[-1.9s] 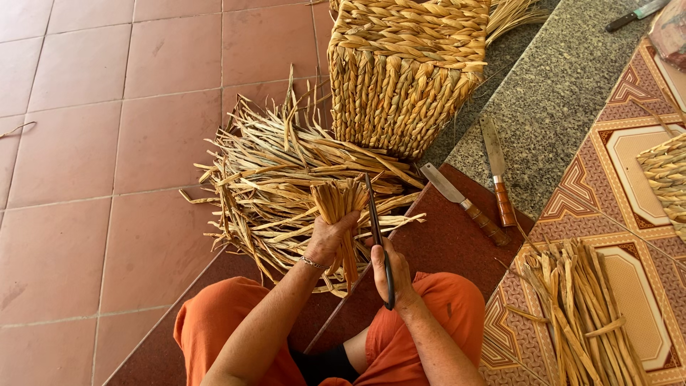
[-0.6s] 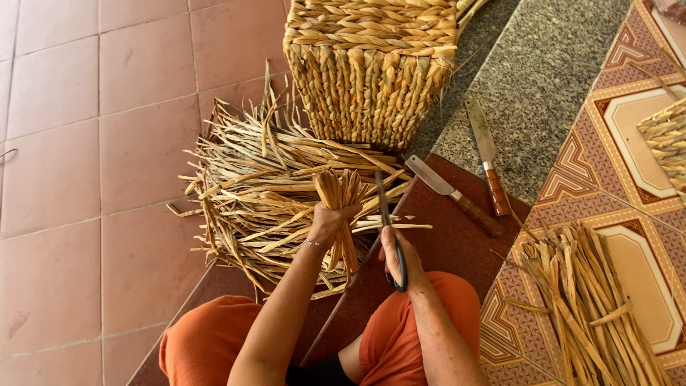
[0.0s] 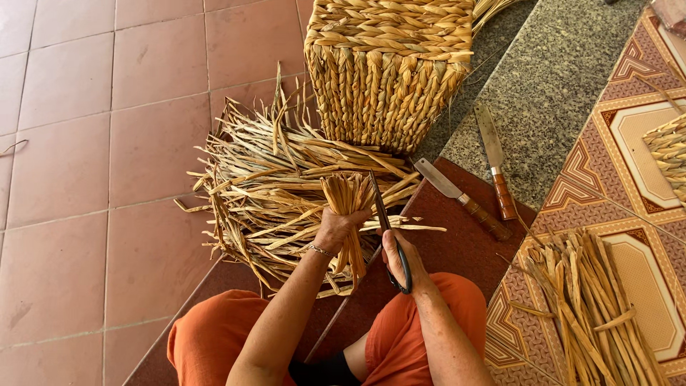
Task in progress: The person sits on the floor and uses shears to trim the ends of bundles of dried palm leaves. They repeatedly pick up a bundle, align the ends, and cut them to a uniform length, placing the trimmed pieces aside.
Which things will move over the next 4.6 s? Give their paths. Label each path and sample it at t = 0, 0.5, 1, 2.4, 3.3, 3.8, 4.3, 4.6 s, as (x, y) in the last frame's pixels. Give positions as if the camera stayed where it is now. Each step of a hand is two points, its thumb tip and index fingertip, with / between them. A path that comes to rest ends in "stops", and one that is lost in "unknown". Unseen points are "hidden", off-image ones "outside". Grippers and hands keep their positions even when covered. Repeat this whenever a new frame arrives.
black-handled shears: (389, 235) (410, 225) (409, 221) (392, 234) (497, 241) (449, 224) (344, 269) (336, 268)
long bundle of dried leaves: (347, 219) (329, 216) (351, 208) (360, 211) (412, 225) (359, 212) (295, 238) (295, 241)
left hand: (370, 211)/(364, 206) (342, 201)/(337, 200) (361, 197)/(347, 191) (378, 206)/(377, 198) (414, 238)/(420, 221) (381, 206)/(379, 196) (323, 222)/(318, 220) (321, 230)/(316, 220)
right hand: (391, 232)/(378, 236) (415, 221)/(393, 228) (416, 221)/(392, 228) (387, 230)/(389, 225) (506, 237)/(484, 223) (441, 225)/(428, 211) (350, 255)/(335, 235) (345, 255)/(334, 239)

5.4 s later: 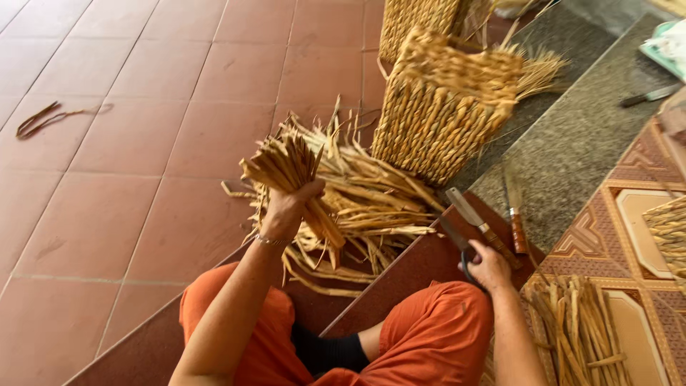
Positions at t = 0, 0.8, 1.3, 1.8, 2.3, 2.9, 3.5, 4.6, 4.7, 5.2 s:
black-handled shears: (463, 249) (494, 272) (494, 272) (494, 272) (494, 272) (494, 272) (494, 272) (494, 272) (494, 272) (468, 264)
long bundle of dried leaves: (298, 193) (332, 196) (185, 86) (329, 204) (359, 225) (318, 156) (270, 178) (386, 223) (382, 219) (338, 211)
left hand: (320, 182)/(317, 179) (364, 184)/(364, 174) (187, 45)/(194, 44) (362, 203)/(357, 188) (375, 230)/(370, 217) (341, 120)/(338, 113) (162, 143)/(182, 150) (387, 231)/(384, 211) (380, 229)/(380, 218) (350, 215)/(345, 209)
right hand: (456, 264)/(465, 238) (343, 248)/(332, 230) (361, 259)/(366, 257) (431, 217)/(430, 175) (401, 212)/(374, 175) (309, 224)/(315, 164) (373, 188)/(378, 176) (404, 205)/(398, 200) (415, 199)/(406, 188) (467, 284)/(478, 271)

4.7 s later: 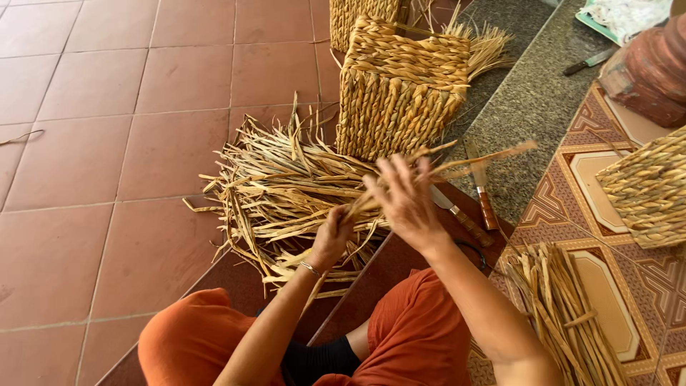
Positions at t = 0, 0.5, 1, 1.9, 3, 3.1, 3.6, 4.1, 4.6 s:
black-handled shears: (467, 252) (441, 243) (442, 240) (332, 222) (329, 234) (334, 226) (353, 214) (363, 209) (339, 221)
long bundle of dried leaves: (352, 212) (307, 210) (300, 204) (279, 203) (283, 214) (283, 210) (273, 211) stops
left hand: (352, 222)/(350, 212) (319, 212)/(314, 207) (308, 212)/(297, 199) (275, 204)/(277, 182) (290, 220)/(294, 206) (288, 214)/(292, 207) (276, 214)/(281, 202) (283, 211)/(279, 205) (276, 201)/(278, 207)
right hand: (381, 189)/(370, 180) (443, 262)/(451, 247) (457, 258)/(459, 240) (330, 245)/(341, 209) (326, 249)/(327, 229) (334, 243)/(327, 230) (358, 228)/(346, 213) (366, 222)/(353, 215) (334, 242)/(344, 210)

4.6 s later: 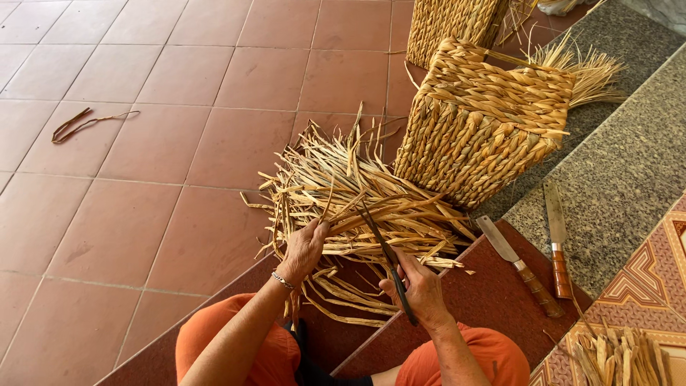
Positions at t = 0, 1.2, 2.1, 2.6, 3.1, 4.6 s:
black-handled shears: (389, 263) (401, 261) (405, 260) (419, 250) (426, 254) (398, 264)
long bundle of dried leaves: (319, 229) (317, 224) (310, 223) (281, 216) (282, 223) (301, 231)
left hand: (326, 221)/(327, 226) (326, 222)/(325, 229) (318, 221)/(325, 224) (284, 215)/(289, 215) (287, 222)/(292, 221) (303, 227)/(307, 241)
right hand: (379, 281)/(395, 245) (402, 276)/(390, 253) (401, 280)/(394, 255) (432, 266)/(406, 242) (435, 262)/(410, 252) (384, 274)/(399, 243)

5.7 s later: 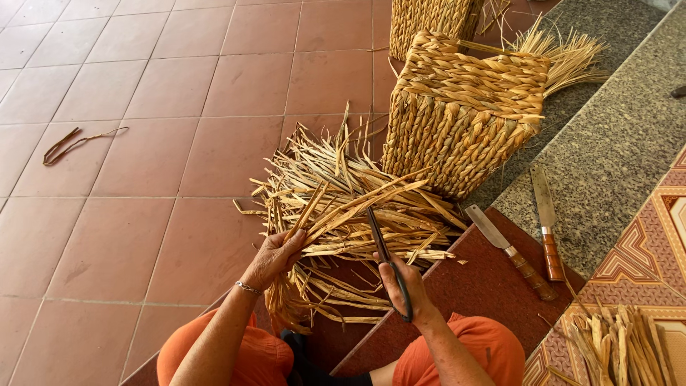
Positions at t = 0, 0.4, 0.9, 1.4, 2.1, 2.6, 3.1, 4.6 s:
black-handled shears: (388, 263) (391, 251) (397, 249) (396, 246) (403, 248) (362, 259) (358, 253) (466, 271)
long bundle of dried leaves: (294, 238) (284, 229) (288, 232) (275, 228) (292, 225) (303, 226) (309, 223) (299, 234)
left hand: (300, 232)/(304, 249) (286, 223)/(293, 236) (292, 227)/(298, 240) (277, 221)/(285, 233) (299, 214)/(300, 219) (313, 214)/(314, 221) (315, 213)/(318, 224) (316, 238)/(315, 241)
right hand: (384, 265)/(377, 256) (394, 262)/(382, 249) (400, 258)/(384, 252) (412, 250)/(380, 246) (397, 263)/(393, 244) (355, 281)/(371, 244) (351, 276)/(370, 236) (444, 286)/(474, 279)

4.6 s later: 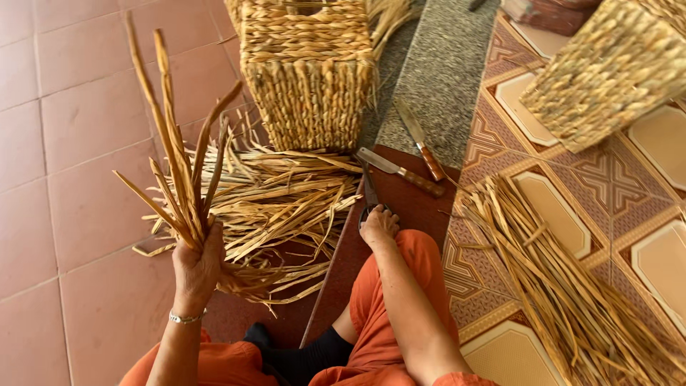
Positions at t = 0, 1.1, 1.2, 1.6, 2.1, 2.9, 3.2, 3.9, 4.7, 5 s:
tied bundle of dried leaves: (557, 279) (568, 308) (561, 304) (555, 306) (567, 285) (512, 195) stops
blunt-tipped knife with wooden handle: (401, 172) (401, 172) (401, 172) (401, 172) (401, 172) (417, 173) (414, 162) stops
small handful of dried leaves: hidden hidden hidden hidden hidden hidden hidden (290, 205) (280, 215) (326, 213)
left hand: (218, 227)/(219, 230) (357, 262)/(348, 208) (346, 264)/(335, 214) (318, 273)/(309, 232) (314, 274)/(308, 242) (308, 262)/(304, 252) (301, 235)/(293, 208) (291, 220)/(284, 219) (285, 236)/(290, 231) (317, 257)/(317, 255)
right hand: (361, 223)/(381, 207) (568, 282)/(552, 271) (556, 283)/(540, 276) (500, 303)/(494, 306) (519, 239)/(516, 240) (427, 194)/(428, 181) (390, 200)/(396, 193) (323, 215)/(318, 212) (330, 195)/(331, 195) (321, 197)/(313, 196)

